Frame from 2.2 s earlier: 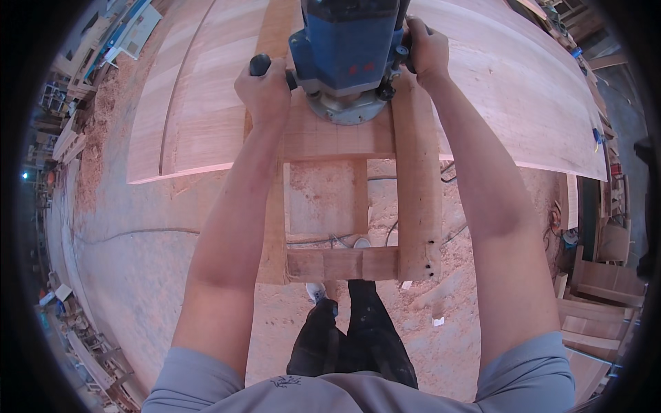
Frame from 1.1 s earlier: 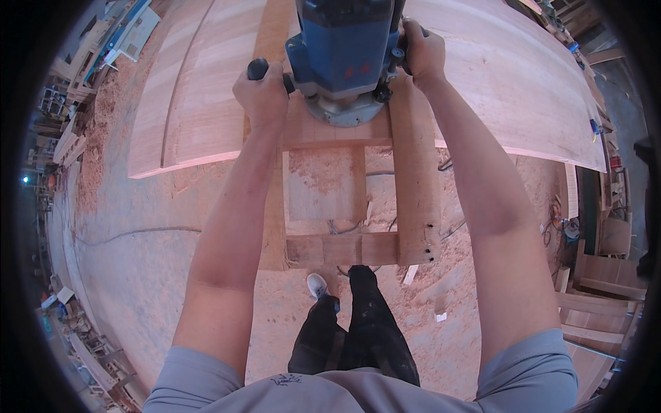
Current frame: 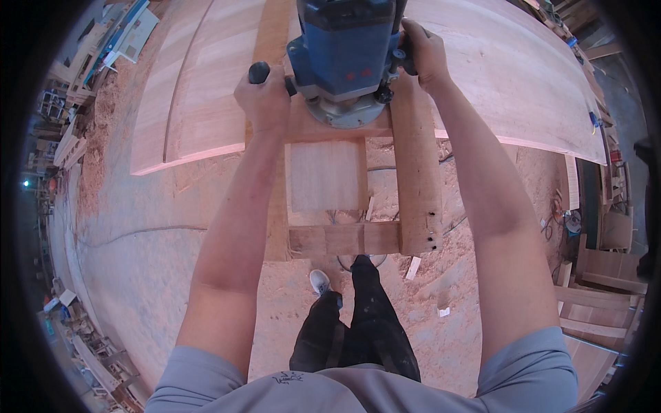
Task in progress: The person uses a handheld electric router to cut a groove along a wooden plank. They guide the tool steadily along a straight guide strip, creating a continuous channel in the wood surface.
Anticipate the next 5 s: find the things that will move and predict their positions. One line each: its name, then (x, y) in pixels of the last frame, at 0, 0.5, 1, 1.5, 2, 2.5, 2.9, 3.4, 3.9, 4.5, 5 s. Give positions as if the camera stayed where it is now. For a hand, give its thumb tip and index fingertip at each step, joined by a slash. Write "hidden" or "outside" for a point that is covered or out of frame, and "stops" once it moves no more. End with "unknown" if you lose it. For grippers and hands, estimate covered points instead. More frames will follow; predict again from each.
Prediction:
right hand: (405, 21)/(398, 42) (407, 18)/(398, 38) (409, 20)/(400, 40) (409, 22)/(400, 43) (408, 22)/(399, 43) (409, 18)/(400, 40) (408, 16)/(400, 38) (412, 20)/(400, 29) (411, 22)/(398, 27) (412, 22)/(400, 35) (411, 20)/(400, 34)

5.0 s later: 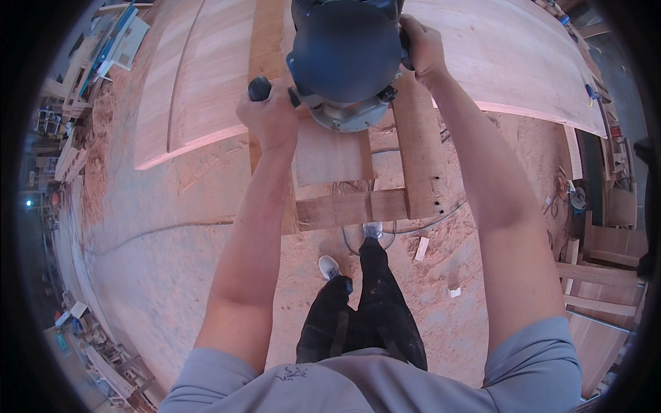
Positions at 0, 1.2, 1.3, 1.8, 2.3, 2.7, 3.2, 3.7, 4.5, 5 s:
left hand: (275, 82)/(278, 92) (277, 81)/(280, 89) (277, 80)/(281, 89) (281, 83)/(286, 93) (291, 91)/(291, 102) (293, 106)/(294, 116) (291, 101)/(286, 111) (287, 84)/(283, 91) (277, 32)/(279, 42) (278, 12)/(278, 21)
right hand: (401, 18)/(391, 31) (407, 11)/(401, 34) (408, 10)/(402, 34) (412, 13)/(405, 38) (426, 28)/(416, 44) (434, 43)/(420, 54) (436, 55)/(425, 66) (431, 49)/(419, 59) outside/(398, 10) outside

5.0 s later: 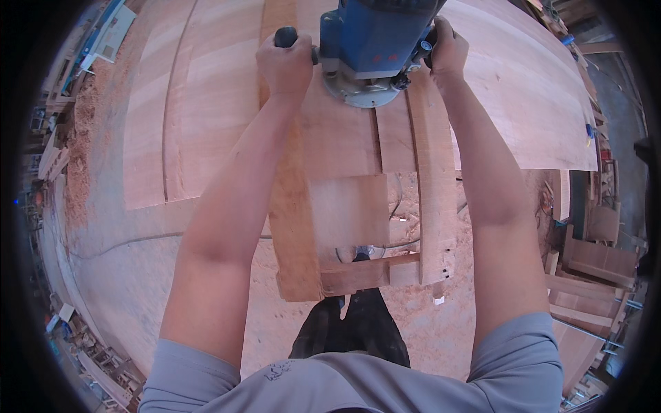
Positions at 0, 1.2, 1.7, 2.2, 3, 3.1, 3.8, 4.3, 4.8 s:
left hand: (301, 38)/(299, 49) (313, 45)/(310, 48) (320, 49)/(313, 53) (316, 11)/(310, 15) outside outside outside outside outside
right hand: (437, 18)/(424, 29) (442, 25)/(429, 37) (446, 50)/(440, 56) (439, 12)/(428, 21) outside outside outside outside outside

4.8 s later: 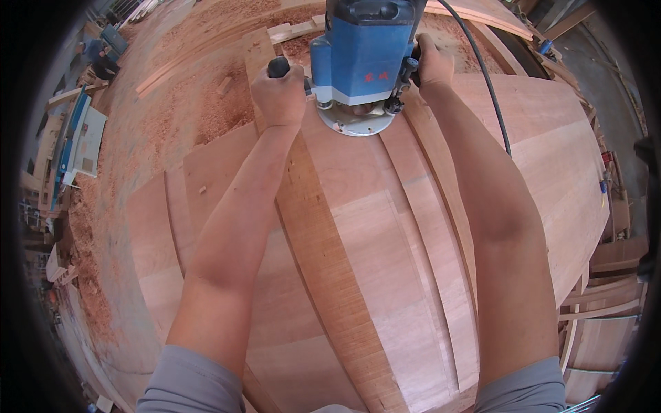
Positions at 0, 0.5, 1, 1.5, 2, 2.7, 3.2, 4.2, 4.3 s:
left hand: (292, 68)/(292, 75) (297, 70)/(298, 76) (305, 72)/(304, 82) (314, 76)/(312, 85) (315, 78)/(311, 89) (319, 82)/(316, 91) (321, 85)/(318, 96) (325, 89)/(323, 100) (326, 91)/(323, 101)
right hand: (419, 37)/(408, 51) (418, 41)/(411, 55) (421, 45)/(414, 57) (427, 48)/(420, 62) (429, 46)/(421, 61) (434, 49)/(424, 64) (436, 52)/(426, 66) (439, 57)/(430, 69) (440, 59)/(431, 72)

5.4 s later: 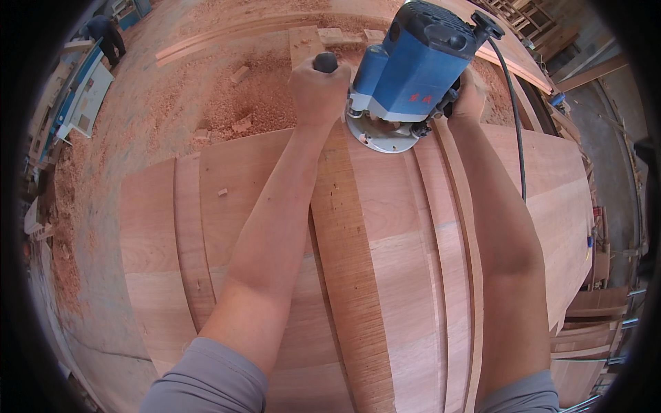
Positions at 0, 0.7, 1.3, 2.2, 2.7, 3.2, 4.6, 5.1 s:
left hand: (339, 68)/(334, 78) (341, 71)/(337, 81) (342, 75)/(338, 85) (342, 84)/(337, 94) (344, 88)/(338, 97) (344, 90)/(338, 101) (345, 88)/(340, 96) (344, 92)/(339, 102)
right hand: (464, 66)/(449, 77) (465, 72)/(451, 84) (465, 76)/(453, 90) (467, 80)/(454, 95) (471, 82)/(457, 96) (471, 84)/(457, 98) (473, 89)/(458, 93) (473, 95)/(460, 90)

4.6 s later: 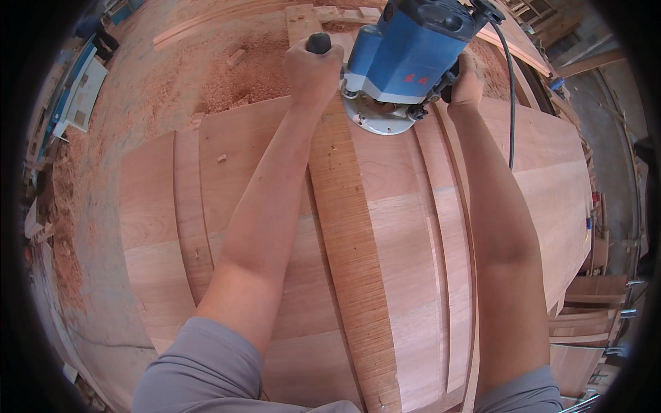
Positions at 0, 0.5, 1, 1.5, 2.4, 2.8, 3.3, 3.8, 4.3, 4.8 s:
left hand: (334, 48)/(328, 56) (332, 51)/(327, 61) (332, 52)/(326, 63) (333, 52)/(328, 63) (334, 55)/(328, 66) (334, 55)/(328, 66) (338, 58)/(330, 68) stops
right hand: (462, 51)/(448, 55) (463, 56)/(450, 53) (464, 56)/(451, 60) (469, 56)/(454, 68) (471, 60)/(455, 76) (472, 61)/(456, 77) (476, 62)/(461, 79) (477, 65)/(460, 82) (478, 67)/(463, 86) (480, 70)/(464, 88)

